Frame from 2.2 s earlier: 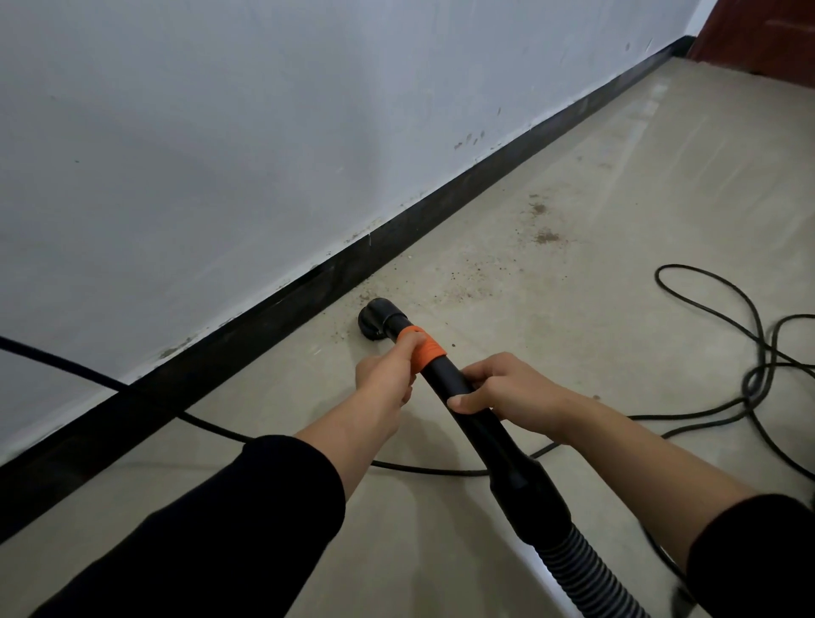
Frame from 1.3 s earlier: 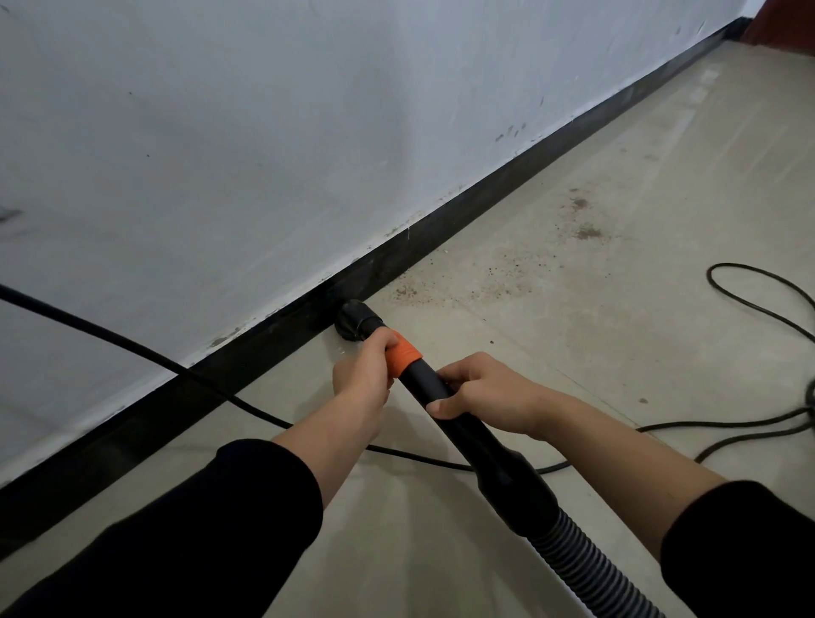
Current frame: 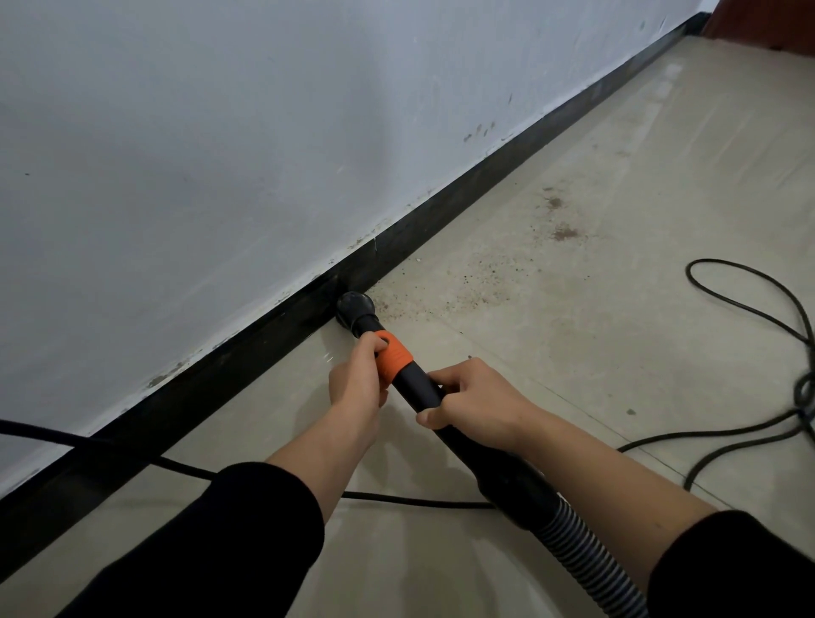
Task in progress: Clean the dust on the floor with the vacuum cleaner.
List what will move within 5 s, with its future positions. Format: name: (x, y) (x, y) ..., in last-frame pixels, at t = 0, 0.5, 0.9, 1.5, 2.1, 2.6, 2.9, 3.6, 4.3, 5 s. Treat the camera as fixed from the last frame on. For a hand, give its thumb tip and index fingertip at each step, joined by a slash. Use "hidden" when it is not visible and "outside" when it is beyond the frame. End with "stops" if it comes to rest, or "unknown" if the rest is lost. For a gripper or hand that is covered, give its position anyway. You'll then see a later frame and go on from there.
black vacuum wand with orange collar and hose: (418, 389) (421, 380) (426, 390) (471, 390) (479, 426) (414, 469) (411, 487) (485, 464) (534, 419) (612, 449)
left hand: (385, 343)/(382, 355) (390, 334)/(389, 346) (395, 345)/(395, 356) (440, 340)/(435, 354) (442, 368)/(437, 392) (374, 411)/(369, 439) (366, 431)/(361, 453) (440, 402)/(437, 422) (503, 361)/(497, 376) (577, 386)/(570, 402)
right hand: (422, 414)/(425, 411) (421, 403)/(424, 401) (427, 416)/(432, 414) (470, 417)/(474, 414) (487, 460)/(508, 469) (432, 507)/(436, 515) (430, 530)/(432, 528) (499, 509)/(502, 507) (539, 450)/(546, 452) (615, 487)/(634, 494)

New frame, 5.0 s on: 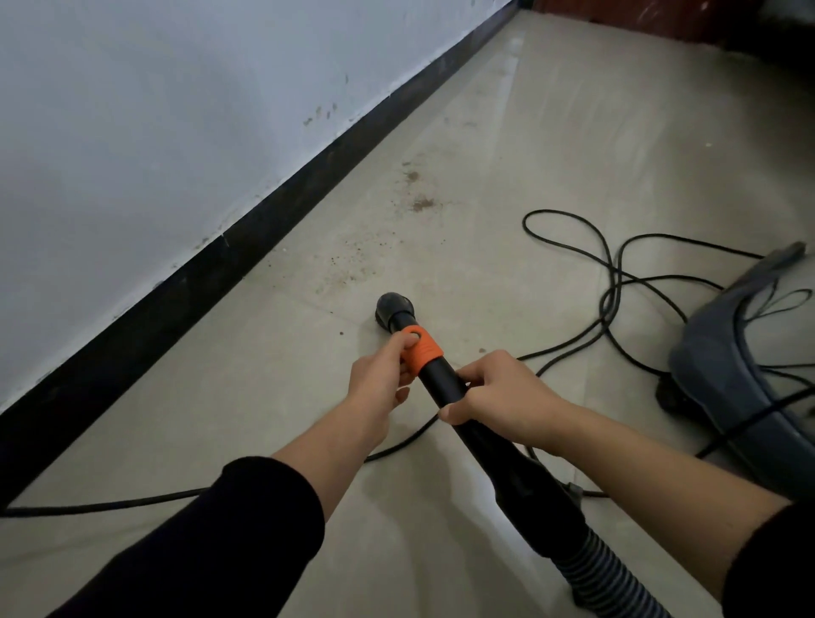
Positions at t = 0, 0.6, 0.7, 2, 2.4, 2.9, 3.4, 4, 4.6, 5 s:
black vacuum wand with orange collar and hose: (443, 382) (494, 397) (505, 401) (479, 324) (437, 354) (393, 350) (382, 323) (423, 293) (405, 286) (379, 293)
left hand: (416, 338)/(414, 352) (467, 347)/(464, 361) (478, 349)/(473, 365) (464, 280)/(455, 300) (413, 309)/(409, 331) (368, 308)/(366, 326) (356, 283)/(355, 303) (409, 256)/(399, 276) (388, 250)/(375, 266) (360, 259)/(348, 276)
right hand: (440, 412)/(456, 413) (493, 419)/(505, 410) (504, 424)/(517, 410) (478, 335)/(481, 336) (442, 369)/(442, 369) (394, 363)/(396, 360) (377, 337)/(385, 327) (428, 302)/(431, 292) (408, 297)/(410, 285) (381, 307)/(387, 291)

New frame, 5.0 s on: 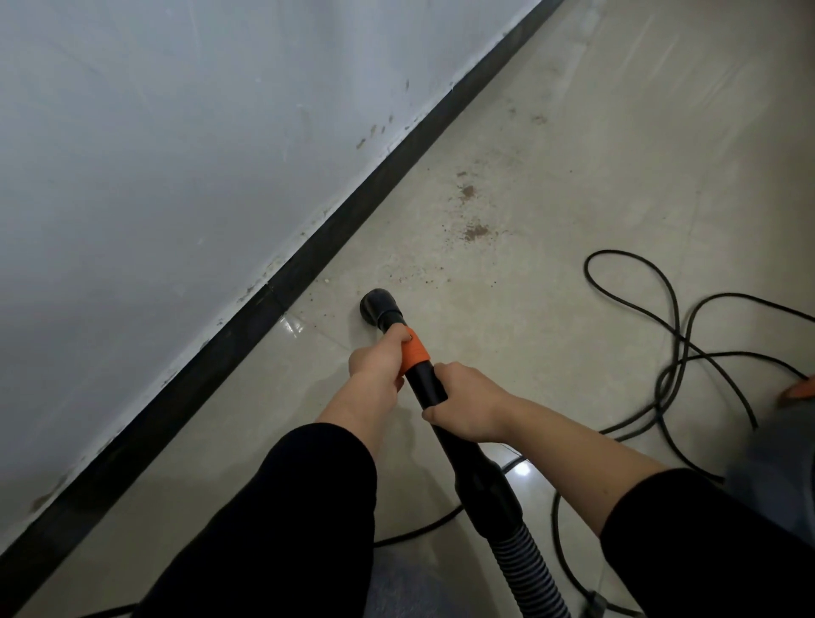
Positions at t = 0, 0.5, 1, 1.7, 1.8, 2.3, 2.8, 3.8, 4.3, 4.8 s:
black vacuum wand with orange collar and hose: (425, 385) (376, 390) (352, 387) (365, 353) (368, 352) (401, 355) (449, 361) (527, 399) (516, 388) (501, 362)
left hand: (408, 335)/(393, 348) (353, 341)/(343, 358) (326, 340)/(317, 361) (342, 311)/(338, 331) (347, 310)/(342, 329) (383, 308)/(377, 329) (432, 312)/(425, 330) (516, 343)/(502, 353) (503, 337)/(486, 351) (492, 320)/(476, 333)
right hand: (427, 409)/(435, 398) (381, 412)/(386, 401) (362, 410)/(362, 397) (377, 377)/(376, 362) (380, 374)/(379, 361) (409, 378)/(411, 366) (455, 385)/(458, 375) (529, 428)/(535, 418) (520, 413)/(521, 401) (505, 382)/(504, 373)

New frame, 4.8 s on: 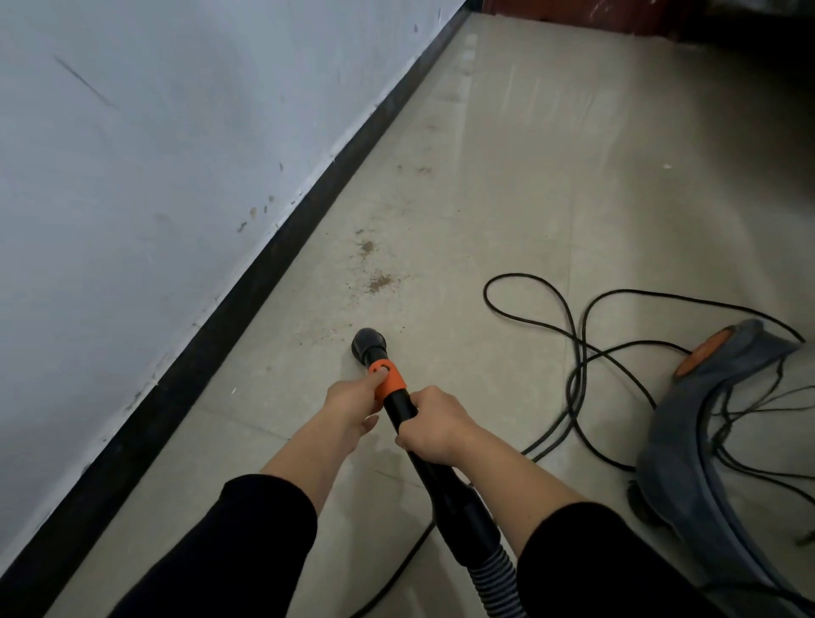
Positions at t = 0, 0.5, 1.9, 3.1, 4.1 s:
black vacuum wand with orange collar and hose: (401, 410) (422, 389) (411, 374) (346, 396) (305, 407)
left hand: (386, 371)/(378, 386) (416, 351)/(405, 369) (404, 333)/(399, 344) (333, 355)/(331, 366) (282, 369)/(281, 380)
right hand: (402, 432)/(403, 422) (426, 405)/(426, 396) (408, 388)/(413, 383) (343, 414)/(345, 407) (305, 426)/(305, 417)

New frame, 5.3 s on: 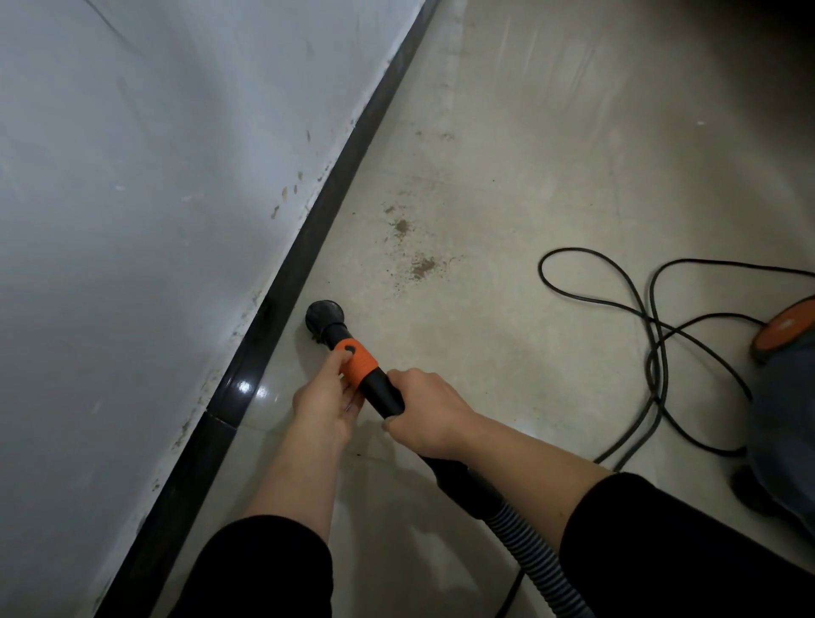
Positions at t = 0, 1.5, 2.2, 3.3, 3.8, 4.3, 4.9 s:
black vacuum wand with orange collar and hose: (382, 394) (461, 359) (443, 355) (373, 360) (370, 348) (390, 339) (426, 339)
left hand: (354, 355)/(351, 364) (441, 320)/(434, 334) (423, 316)/(413, 329) (349, 321)/(343, 336) (345, 314)/(343, 323) (365, 304)/(365, 315) (405, 300)/(400, 313)
right hand: (389, 417)/(390, 404) (471, 381)/(469, 366) (447, 371)/(448, 363) (376, 375)/(378, 368) (372, 364)/(373, 355) (392, 356)/(394, 343) (428, 355)/(431, 345)

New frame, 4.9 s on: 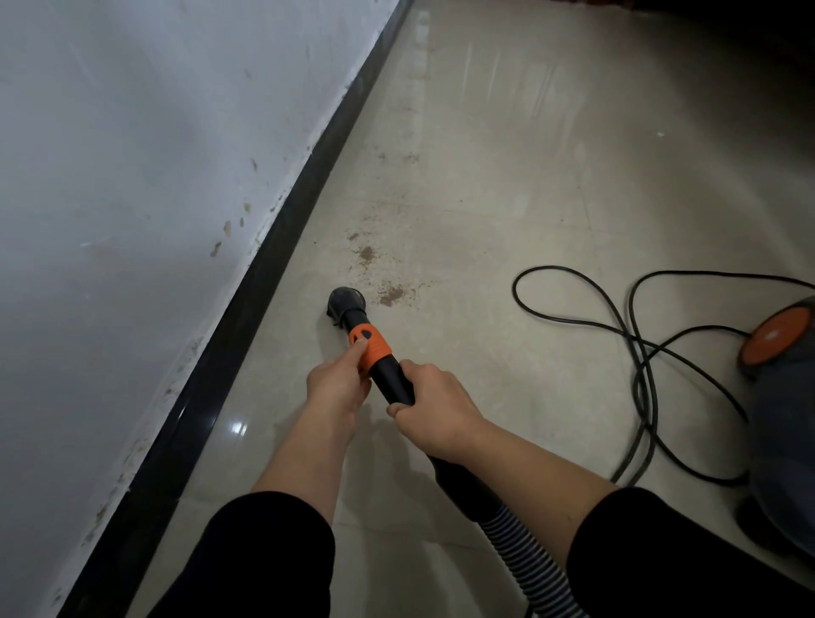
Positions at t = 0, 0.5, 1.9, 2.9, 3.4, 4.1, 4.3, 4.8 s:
black vacuum wand with orange collar and hose: (391, 381) (421, 375) (511, 378) (620, 398) hidden hidden hidden hidden
gray and orange canister vacuum cleaner: (783, 420) (783, 420) (783, 420) (783, 420) (783, 420) outside outside hidden
left hand: (366, 338)/(363, 352) (396, 334)/(393, 345) (487, 332)/(488, 348) (549, 284)/(554, 320) unknown
right hand: (392, 402)/(396, 388) (421, 397)/(423, 381) (512, 400)/(513, 386) (651, 436)/(626, 395) unknown

